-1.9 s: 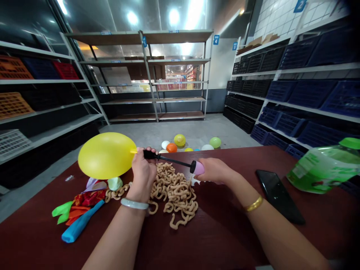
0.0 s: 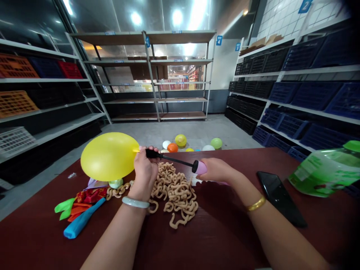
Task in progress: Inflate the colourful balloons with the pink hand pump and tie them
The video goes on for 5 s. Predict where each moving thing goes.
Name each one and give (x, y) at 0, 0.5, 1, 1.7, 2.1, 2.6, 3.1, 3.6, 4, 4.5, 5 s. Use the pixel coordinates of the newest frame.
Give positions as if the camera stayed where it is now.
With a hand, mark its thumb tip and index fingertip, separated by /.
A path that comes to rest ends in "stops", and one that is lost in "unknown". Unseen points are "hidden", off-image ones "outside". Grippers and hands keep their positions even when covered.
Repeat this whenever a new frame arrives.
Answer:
yellow balloon: (110, 157) (139, 132) (105, 149) (132, 142) (100, 154) (130, 140) (97, 155) (124, 149) (124, 161) (119, 155) (130, 151)
pink hand pump: (200, 168) (197, 168) (198, 170) (194, 170) (201, 168) (195, 169) (197, 169) (195, 170) (192, 171) (194, 172) (206, 191)
left hand: (147, 144)/(147, 149) (177, 152)/(178, 153) (149, 145)/(147, 149) (172, 150)/(172, 154) (147, 144)/(145, 148) (173, 153)/(175, 156) (144, 143)/(145, 148) (170, 151)/(173, 154) (170, 153)/(175, 155) (161, 150)/(164, 153) (160, 148)/(161, 152)
right hand: (199, 178)/(201, 171) (190, 178)/(192, 167) (196, 182)/(195, 174) (190, 181)/(192, 173) (200, 179)/(200, 172) (189, 178)/(191, 167) (195, 180)/(196, 172) (190, 181)/(192, 171) (183, 179)/(184, 162) (185, 176)/(187, 166) (189, 165)/(193, 168)

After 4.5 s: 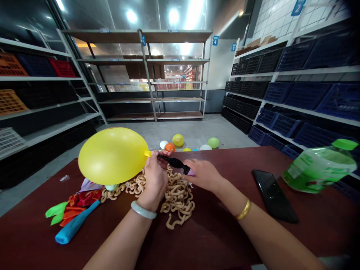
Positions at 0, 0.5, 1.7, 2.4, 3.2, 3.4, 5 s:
yellow balloon: (114, 156) (125, 152) (155, 135) (159, 132) (183, 137) (172, 141) (153, 115)
pink hand pump: (191, 172) (202, 191) (202, 202) stops
beige tie string: hidden hidden (187, 180) (183, 166) (193, 141) (192, 139) (166, 157)
left hand: (157, 150)/(160, 154) (156, 148)/(157, 153) (170, 152)/(168, 161) (175, 153)/(180, 161) (178, 156)/(173, 163) (174, 154)/(171, 160) (171, 152)/(165, 159)
right hand: (182, 176)/(184, 166) (186, 165)/(190, 168) (184, 181)/(185, 181) (189, 157)/(188, 155) (205, 123)/(207, 123) (199, 127)/(199, 128) unknown

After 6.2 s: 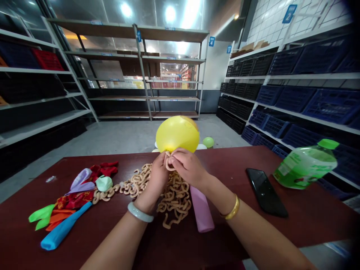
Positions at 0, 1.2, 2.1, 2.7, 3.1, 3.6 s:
yellow balloon: (178, 135) (174, 130) (171, 129) (168, 132) (166, 123) (176, 124)
beige tie string: (169, 162) (180, 163) (177, 164) (179, 164) (183, 163) (194, 159)
left hand: (172, 155)/(174, 159) (179, 158)/(181, 163) (177, 158)/(179, 162) (177, 157)/(180, 164) (180, 158)/(183, 163) (187, 161)/(188, 171)
right hand: (171, 159)/(170, 166) (182, 156)/(180, 157) (175, 159)/(179, 160) (178, 156)/(180, 155) (186, 151)/(186, 153) (191, 146)/(194, 147)

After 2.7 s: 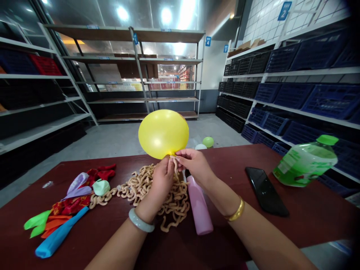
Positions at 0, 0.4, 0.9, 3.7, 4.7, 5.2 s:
yellow balloon: (164, 133) (161, 124) (172, 125) hidden hidden hidden
pale mint green balloon: (101, 187) (101, 187) (101, 187) (165, 149) (157, 156) (157, 156)
beige tie string: (175, 165) (180, 164) (191, 160) hidden hidden hidden
left hand: (174, 158)/(177, 165) (176, 159)/(180, 164) (184, 162)/(185, 173) (157, 150)/(159, 145) (159, 154)/(163, 151) (157, 153)/(161, 151)
right hand: (174, 157)/(176, 157) (182, 152)/(182, 154) (188, 146)/(191, 147) unknown

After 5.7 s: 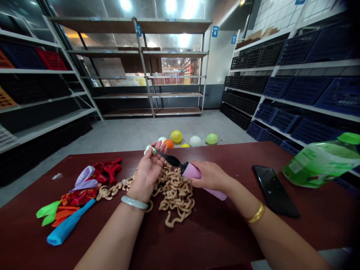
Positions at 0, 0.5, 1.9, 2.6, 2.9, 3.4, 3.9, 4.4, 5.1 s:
pink hand pump: (193, 173) (192, 172) (193, 169) (192, 171) (186, 171) (186, 168) (181, 165) stops
pale mint green balloon: (150, 150) (156, 150) (160, 148) (157, 148) (149, 147) (104, 140) (123, 137) (131, 134) (134, 147)
left hand: (152, 147)/(155, 143) (162, 146)/(165, 144) (171, 148)/(173, 146) (168, 146)/(171, 150) (157, 143)/(160, 150) (123, 138)/(128, 144) (145, 139)/(147, 146) (145, 140)/(152, 144) (145, 140)/(152, 146)
right hand: (190, 181)/(190, 171) (189, 179)/(190, 171) (189, 175)/(190, 171) (186, 178)/(186, 172) (179, 182)/(180, 163) (187, 180)/(190, 168) (186, 179)/(191, 168) (184, 179)/(188, 169) (184, 182)/(187, 172)

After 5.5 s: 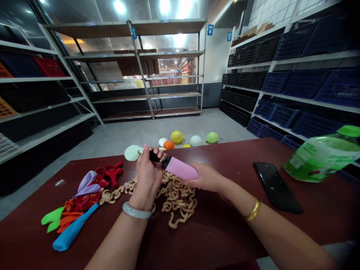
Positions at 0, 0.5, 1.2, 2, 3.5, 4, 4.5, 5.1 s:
pink hand pump: (181, 169) (188, 171) (184, 166) (187, 166) (193, 164) (189, 166) (193, 165) (192, 163)
pale mint green balloon: (133, 153) (104, 150) (117, 148) (127, 149) (105, 148) (111, 141) (104, 147) (89, 149)
left hand: (147, 142)/(151, 151) (125, 141)/(130, 148) (149, 143)/(149, 151) (161, 147)/(162, 155) (142, 143)/(145, 150) (150, 144)/(152, 152) (146, 144)/(148, 151) (137, 141)/(139, 148)
right hand: (185, 184)/(188, 174) (195, 185)/(195, 178) (186, 175)/(192, 166) (188, 175)/(193, 166) (197, 171)/(199, 164) (193, 172)/(196, 165) (196, 172)/(199, 164) (196, 170)/(199, 163)

